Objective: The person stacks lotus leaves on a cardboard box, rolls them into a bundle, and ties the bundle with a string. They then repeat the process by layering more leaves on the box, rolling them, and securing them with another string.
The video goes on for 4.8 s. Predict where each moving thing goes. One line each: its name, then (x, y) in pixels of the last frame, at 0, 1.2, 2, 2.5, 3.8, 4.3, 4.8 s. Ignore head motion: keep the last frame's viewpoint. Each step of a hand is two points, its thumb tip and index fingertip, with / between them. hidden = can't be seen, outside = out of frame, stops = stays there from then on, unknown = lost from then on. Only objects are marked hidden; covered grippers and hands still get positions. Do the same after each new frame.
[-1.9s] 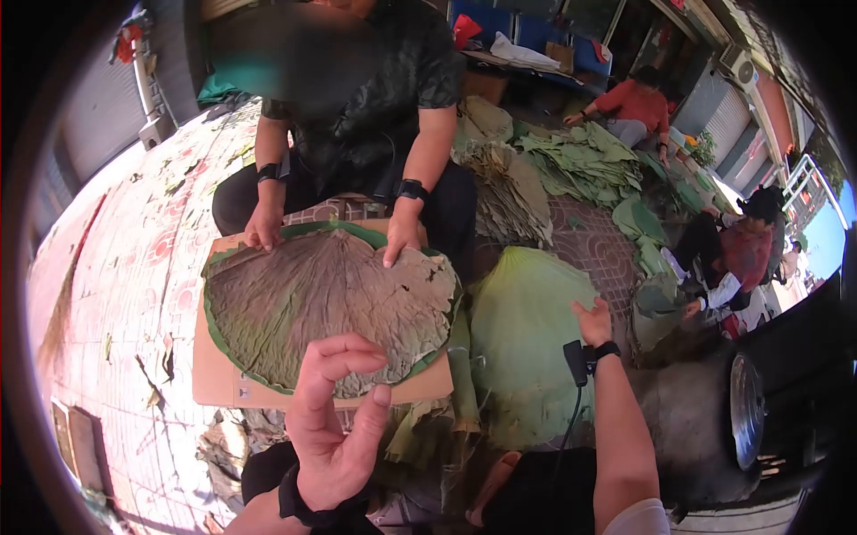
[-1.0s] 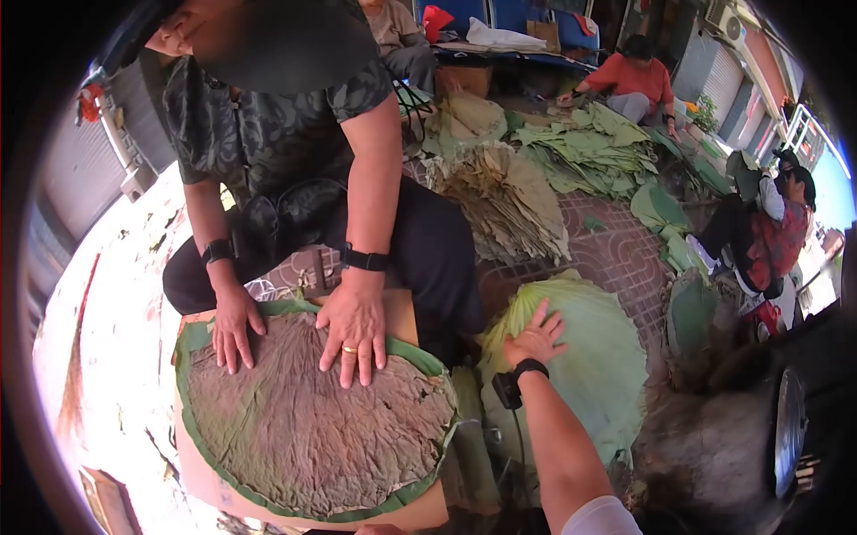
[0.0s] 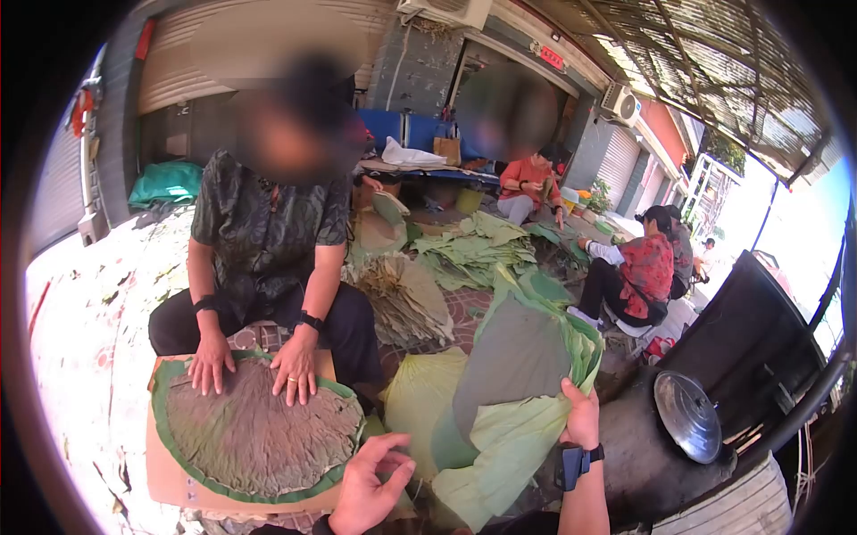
bunch of folded lotus leaves: (520, 395) (413, 447) (418, 474) (422, 490) (441, 481) (438, 472) (442, 470)
smooth green lotus leaf: hidden (471, 418) (419, 395) (390, 380) (259, 434) stops
left hand: (415, 467)/(410, 440) (395, 473)/(398, 459) unknown
right hand: (564, 383)/(570, 368) (489, 418)/(474, 428) unknown

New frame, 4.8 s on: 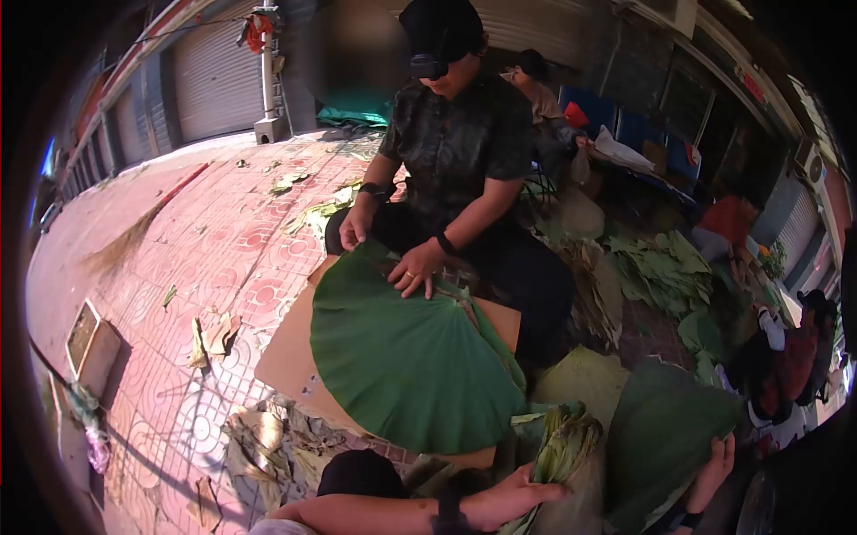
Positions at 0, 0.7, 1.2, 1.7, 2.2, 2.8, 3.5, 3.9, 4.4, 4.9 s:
bunch of folded lotus leaves: (565, 468) (559, 449) (579, 471) (578, 471) (578, 474) (577, 474) (581, 470) (574, 472) (579, 476) (586, 480)
left hand: (564, 492)/(569, 472) (566, 490)/(578, 470) (563, 523)/(570, 503) (567, 518)/(560, 492) (568, 516)/(561, 505) (566, 517)/(562, 501) (569, 519)/(584, 495) (569, 517)/(577, 504) (563, 513)/(565, 506) (559, 520)/(565, 517)
right hand: (716, 439)/(721, 419) (724, 436)/(722, 433) (718, 441)/(718, 433) (711, 437)/(711, 427) (710, 436)/(708, 426) (709, 435)/(706, 425) (706, 435)/(709, 428) (703, 433)/(704, 430) stops

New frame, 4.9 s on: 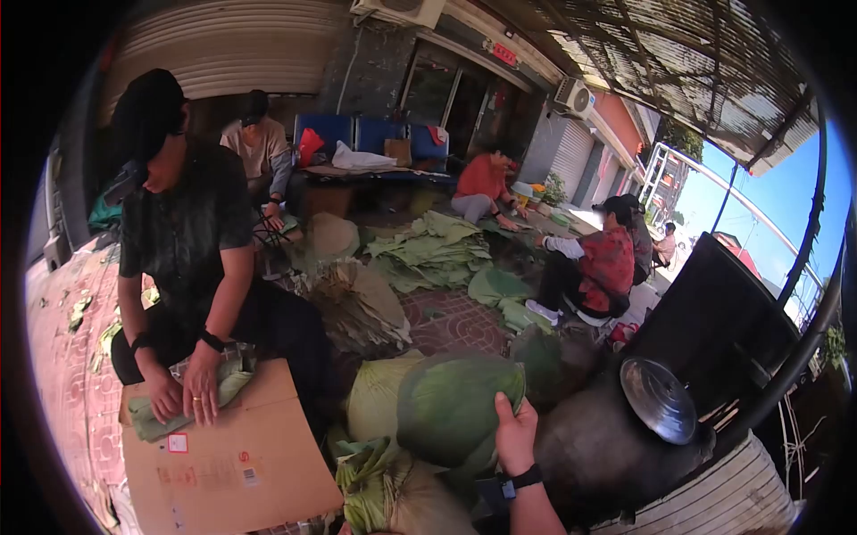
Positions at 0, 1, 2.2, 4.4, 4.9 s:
bunch of folded lotus leaves: (395, 495) (399, 488) (395, 490) hidden (358, 489)
mottled dark green lotus leaf: (458, 408) (459, 404) (457, 409) hidden (386, 402)
left hand: outside/(407, 532) outside/(407, 529) outside/(413, 532) (388, 531)/(386, 528) (388, 533)/(381, 516)
right hand: (499, 395)/(494, 386) (500, 393)/(495, 385) (498, 397)/(493, 387) (458, 389)/(464, 377) (433, 399)/(434, 389)

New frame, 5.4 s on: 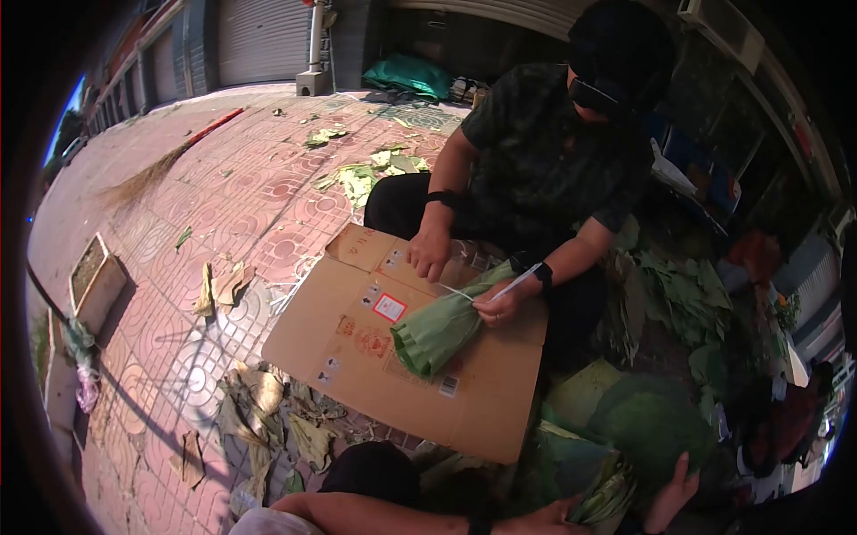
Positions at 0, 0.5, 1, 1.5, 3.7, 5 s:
bunch of folded lotus leaves: (589, 487) (589, 487) (588, 484) (590, 488) (606, 492) (586, 500)
mottled dark green lotus leaf: (651, 428) (649, 429) (648, 426) (649, 427) (646, 432) (596, 384)
left hand: outside/(564, 519) outside/(571, 521) (582, 534)/(565, 506) outside/(569, 513) outside outside/(586, 529)
right hand: (686, 455)/(685, 445) (686, 454)/(684, 442) (684, 454)/(685, 443) (684, 455)/(685, 444) (686, 460)/(689, 448) (651, 423)/(648, 410)

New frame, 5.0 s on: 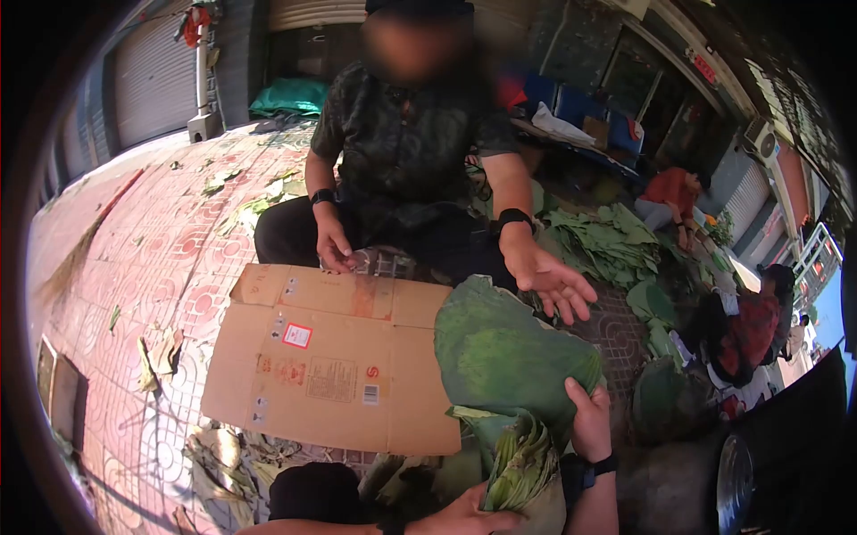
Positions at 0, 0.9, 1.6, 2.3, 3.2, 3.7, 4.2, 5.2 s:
bunch of folded lotus leaves: (520, 475) (508, 455) (535, 453) (530, 468) (486, 457) (470, 458) (504, 442) (512, 445)
mottled dark green lotus leaf: (509, 354) (357, 337) stops
gray-green lotus leaf: hidden hidden hidden (588, 426) (546, 356) (469, 311) (353, 343) (353, 343)
left hand: (516, 520)/(532, 503) (513, 475)/(518, 452) (532, 445)/(530, 432) (524, 464)/(519, 446) (483, 465)/(485, 446) (458, 476)/(467, 457) (507, 457)/(509, 437) (516, 464)/(519, 446)
right hand: (572, 380)/(566, 368) (525, 470)/(558, 427) (568, 457)/(583, 422) (664, 417)/(653, 398) (597, 369)/(583, 352) (581, 368)/(565, 346) (511, 476)/(549, 430) (510, 494)/(565, 412)

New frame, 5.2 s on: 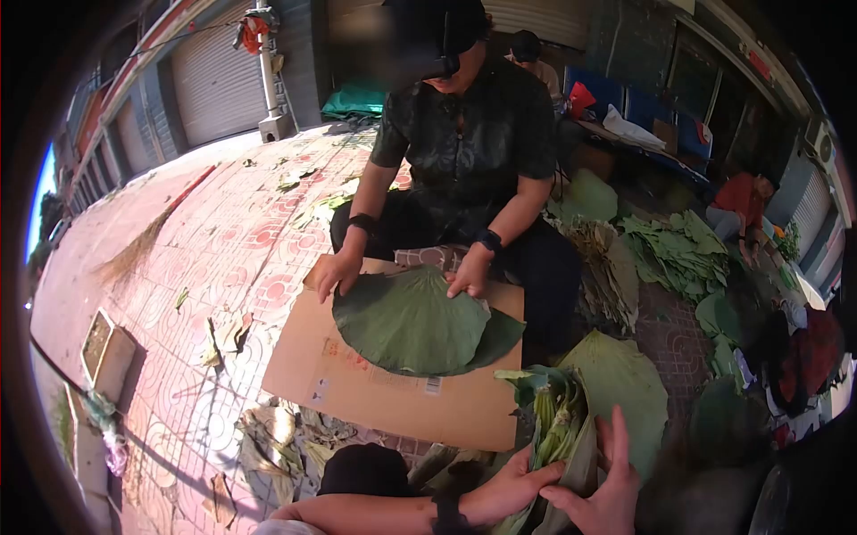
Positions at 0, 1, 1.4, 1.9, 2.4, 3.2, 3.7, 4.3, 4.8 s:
bunch of folded lotus leaves: (560, 441) (551, 465) (531, 453) (520, 459) (553, 447) (578, 441) (562, 466) (550, 466) (524, 473)
ragged-edged lotus leaf: hidden (643, 424) (579, 373) (553, 326) (421, 335) stops
bright green veined lotus leaf: hidden hidden hidden hidden hidden hidden hidden (652, 437) (585, 376)
left hand: (561, 463)/(567, 446) (540, 491)/(550, 481) (524, 491)/(537, 484) (511, 473)/(521, 462) (535, 442)/(557, 443) (584, 468)/(588, 439) (573, 462)/(575, 449) (528, 441)/(551, 443) (513, 464)/(531, 467)
right hand: (548, 489)/(616, 413) (686, 403)/(669, 383) (624, 366)/(605, 345) (639, 366)/(616, 346) (530, 488)/(595, 425) (580, 477)/(620, 433) (600, 457)/(613, 424) (697, 422)/(699, 404) (631, 364)/(626, 342)

